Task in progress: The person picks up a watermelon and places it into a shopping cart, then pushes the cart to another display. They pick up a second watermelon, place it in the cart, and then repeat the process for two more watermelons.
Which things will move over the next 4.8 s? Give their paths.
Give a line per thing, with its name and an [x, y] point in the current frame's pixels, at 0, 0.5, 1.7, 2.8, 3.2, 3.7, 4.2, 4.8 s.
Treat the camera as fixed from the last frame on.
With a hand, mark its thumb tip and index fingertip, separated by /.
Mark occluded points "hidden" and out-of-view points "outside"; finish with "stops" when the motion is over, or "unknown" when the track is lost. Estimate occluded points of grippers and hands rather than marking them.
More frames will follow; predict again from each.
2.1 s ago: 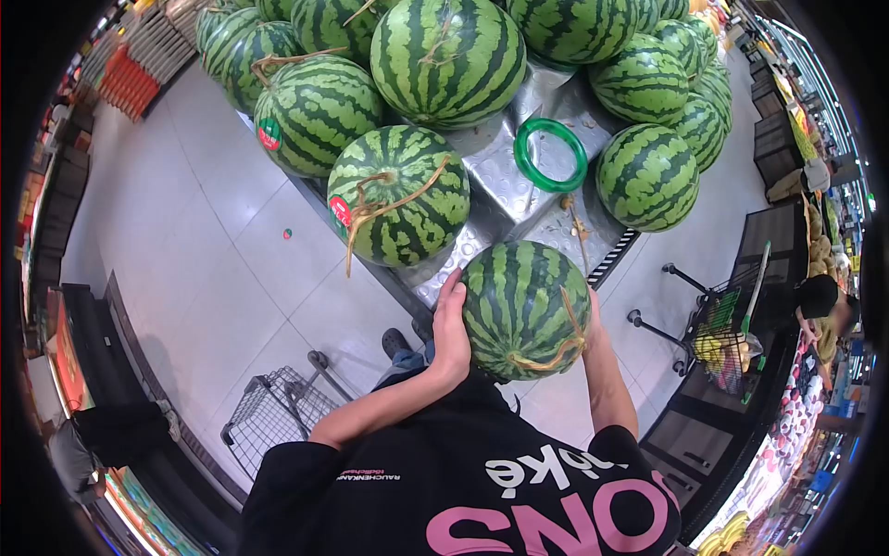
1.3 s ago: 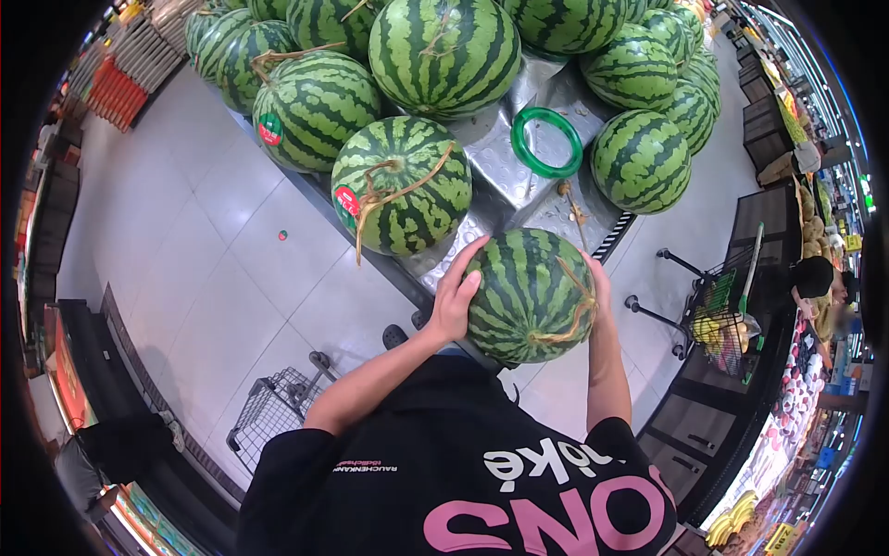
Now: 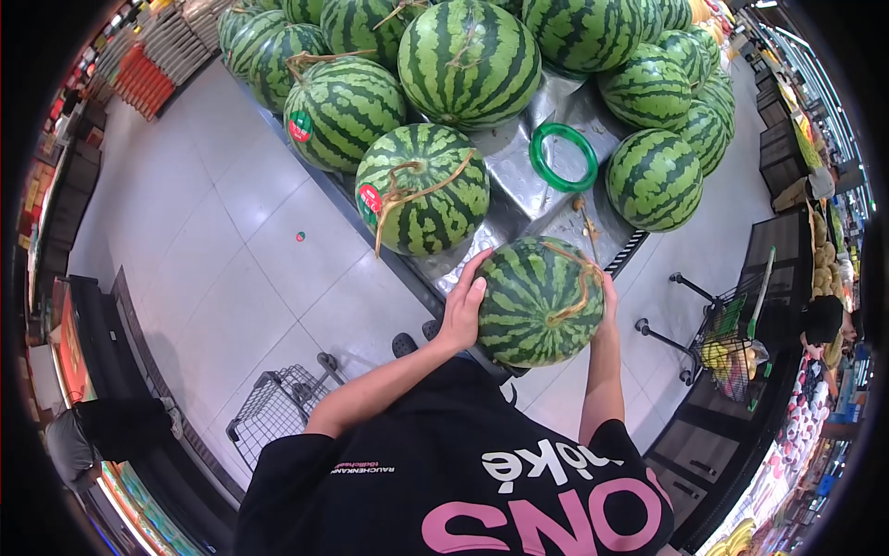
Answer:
striped watermelon with a dried stem: hidden hidden [339, 492] [348, 477] [330, 456] [318, 479] [325, 495] [410, 483]
left hand: [481, 280]/[486, 251] [476, 285]/[482, 255] [338, 483]/[339, 477] [356, 486]/[367, 475] [359, 479]/[361, 469] [324, 501]/[319, 488] [306, 534]/[302, 508] [348, 494]/[365, 474]
right hand: [600, 268]/[578, 254] [594, 264]/[574, 253] [279, 440]/[274, 430] [333, 479]/[329, 473] [300, 451]/[308, 451] [282, 457]/[291, 458] [301, 448]/[309, 461] [427, 435]/[403, 438]

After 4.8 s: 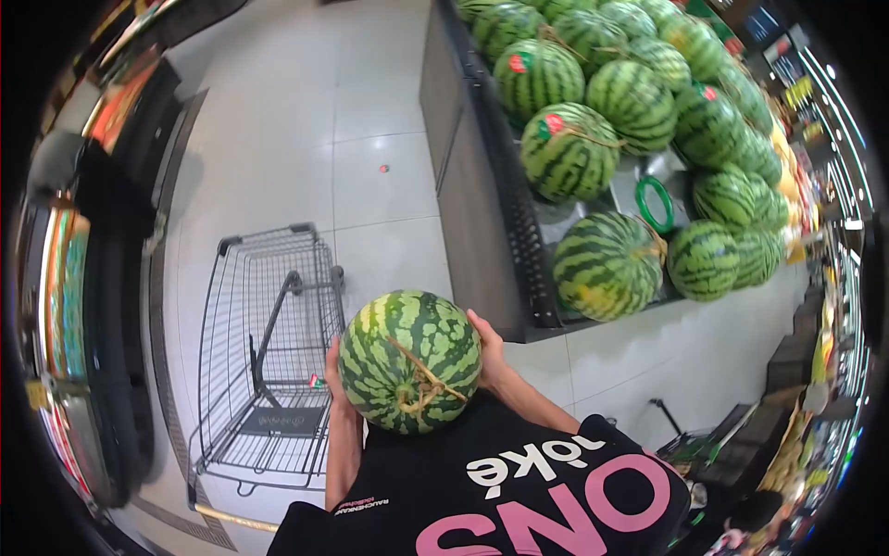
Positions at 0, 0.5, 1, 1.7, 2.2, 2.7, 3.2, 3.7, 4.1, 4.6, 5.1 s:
striped watermelon with a dried stem: [410, 361] [539, 400] [636, 399] [690, 241] [655, 188] [652, 191] [659, 193] stops
left hand: [330, 339]/[365, 329] [512, 359]/[532, 362] [662, 353]/[663, 368] [720, 205]/[723, 223] [655, 146]/[665, 160] [648, 151]/[655, 162] [656, 154]/[662, 165] [660, 152]/[662, 166] [655, 152]/[654, 166] [656, 157]/[663, 167] [652, 161]/[657, 171]
right hand: [471, 311]/[439, 309] [610, 390]/[588, 381] [686, 412]/[671, 394] [743, 266]/[728, 244] [716, 199]/[699, 184] [707, 201]/[694, 188] [718, 198]/[710, 186] [720, 199]/[711, 188] [719, 202]/[714, 191] [723, 202]/[722, 187] [724, 201]/[721, 187]

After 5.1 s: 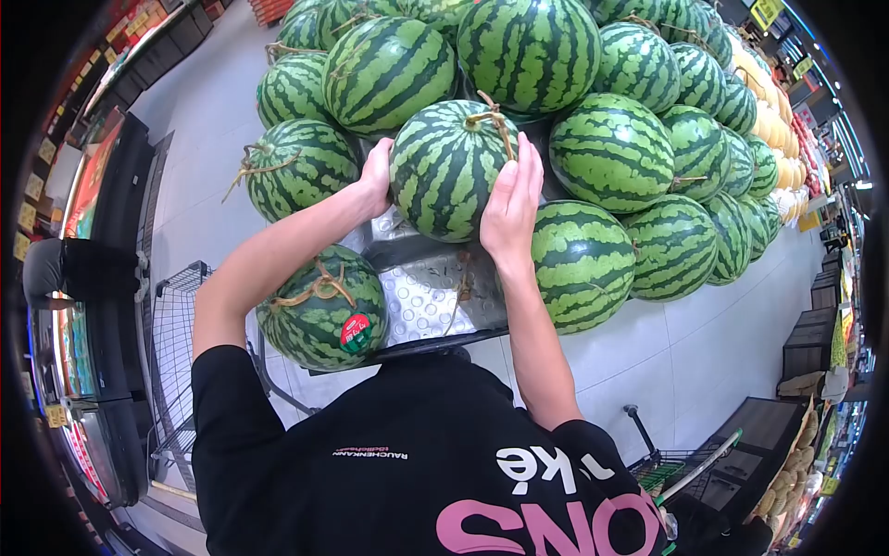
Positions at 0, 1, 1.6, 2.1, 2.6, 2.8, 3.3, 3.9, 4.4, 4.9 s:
left hand: [395, 142]/[425, 149] [453, 212]/[407, 125] [433, 241]/[405, 180] [316, 418]/[311, 407] [222, 495]/[211, 490] [213, 492]/[209, 491] [231, 478]/[235, 480] [216, 468]/[215, 470] [190, 457]/[195, 463] [165, 429]/[168, 436]
right hand: [513, 164]/[526, 139] [590, 269]/[609, 241] [574, 292]/[580, 273] [484, 336]/[478, 325] [324, 434]/[315, 432] [303, 445]/[295, 442] [284, 469]/[280, 465] [281, 422]/[277, 400] [267, 398]/[261, 384] [218, 408]/[217, 402]

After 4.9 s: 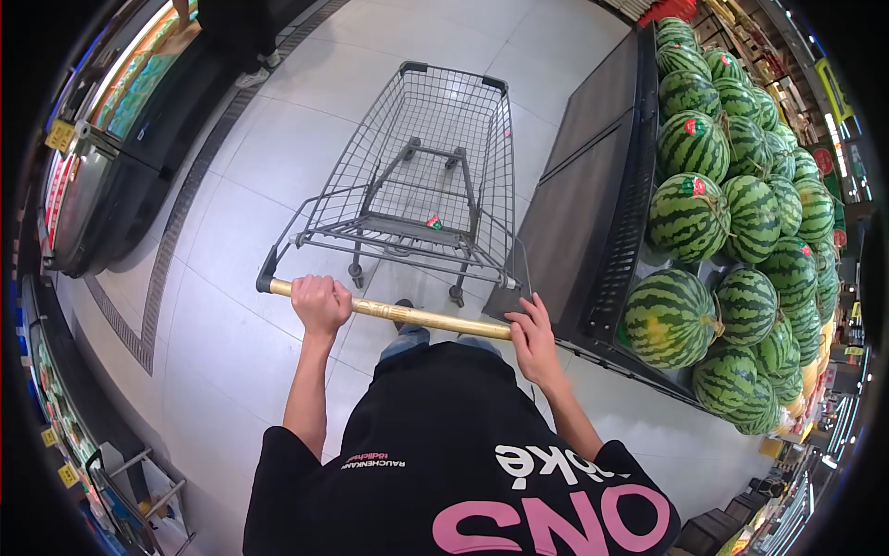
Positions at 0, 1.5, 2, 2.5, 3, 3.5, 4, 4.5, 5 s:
left hand: [337, 284]/[332, 295] [358, 87]/[350, 95] [372, 22]/[366, 26] outside outside outside outside outside outside
right hand: [521, 329]/[514, 317] [504, 133]/[503, 137] [509, 71]/[511, 77] [519, 43]/[520, 50] [544, 31]/[544, 34] [563, 21]/[563, 24] [570, 5]/[569, 8] [579, 0]/[579, 3] outside

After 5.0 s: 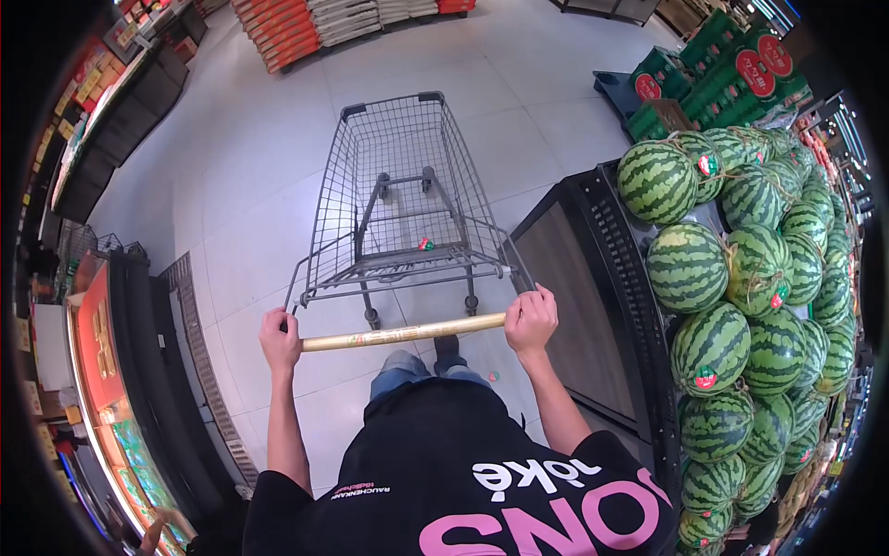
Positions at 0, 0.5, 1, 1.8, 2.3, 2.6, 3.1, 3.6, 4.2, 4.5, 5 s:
left hand: [289, 315]/[290, 319] [265, 216]/[266, 220] [284, 150]/[281, 150] [337, 90]/[328, 95] [346, 56]/[340, 61] [353, 43]/[346, 48] [401, 34]/[397, 36] [512, 72]/[503, 74] [652, 131]/[657, 150] [657, 164]/[660, 183] [672, 169]/[668, 186]
right hand: [519, 301]/[520, 302] [469, 239]/[473, 239] [424, 190]/[432, 181] [348, 115]/[352, 98] [350, 79]/[355, 59] [353, 65]/[360, 47] [442, 76]/[449, 75] [569, 131]/[573, 132] [654, 210]/[657, 223] [660, 215]/[661, 219] [670, 230]/[665, 227]

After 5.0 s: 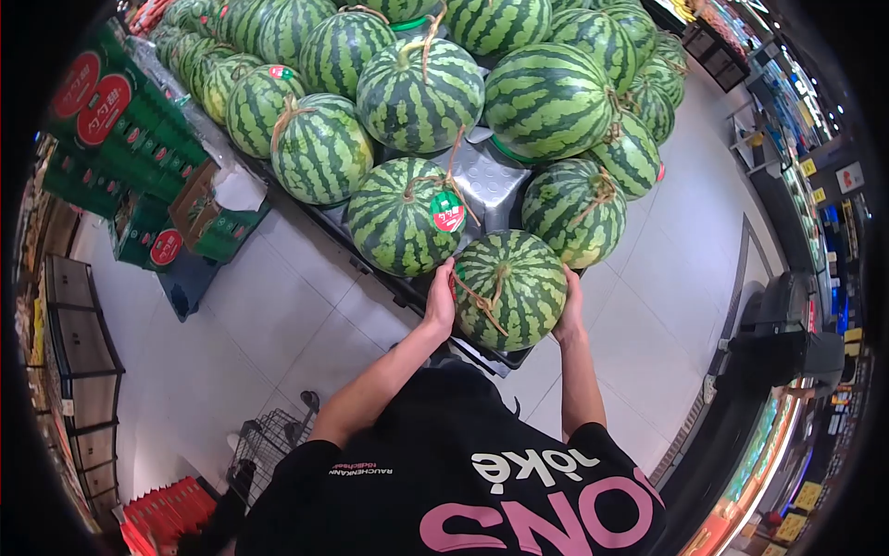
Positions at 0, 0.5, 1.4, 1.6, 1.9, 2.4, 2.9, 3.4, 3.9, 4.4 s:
round striped watermelon with a forked dried stem: [508, 289] [508, 290] [388, 422] [331, 478] [294, 518] [303, 535] [333, 521] [353, 505] [359, 510] [362, 509]
left hand: [446, 260]/[466, 257] [445, 260]/[465, 260] [321, 410]/[351, 387] [289, 474]/[306, 454] [284, 523]/[288, 505] [319, 550]/[315, 534] [351, 533]/[350, 519] [363, 515]/[363, 502] [359, 508]/[363, 503] [365, 512]/[372, 506]
right hand: [566, 265]/[541, 261] [560, 259]/[534, 255] [436, 348]/[405, 359] [342, 403]/[332, 417] [272, 461]/[281, 473] [275, 500]/[290, 505] [311, 504]/[326, 508] [337, 482]/[346, 485] [345, 489]/[351, 485] [350, 488]/[354, 483]

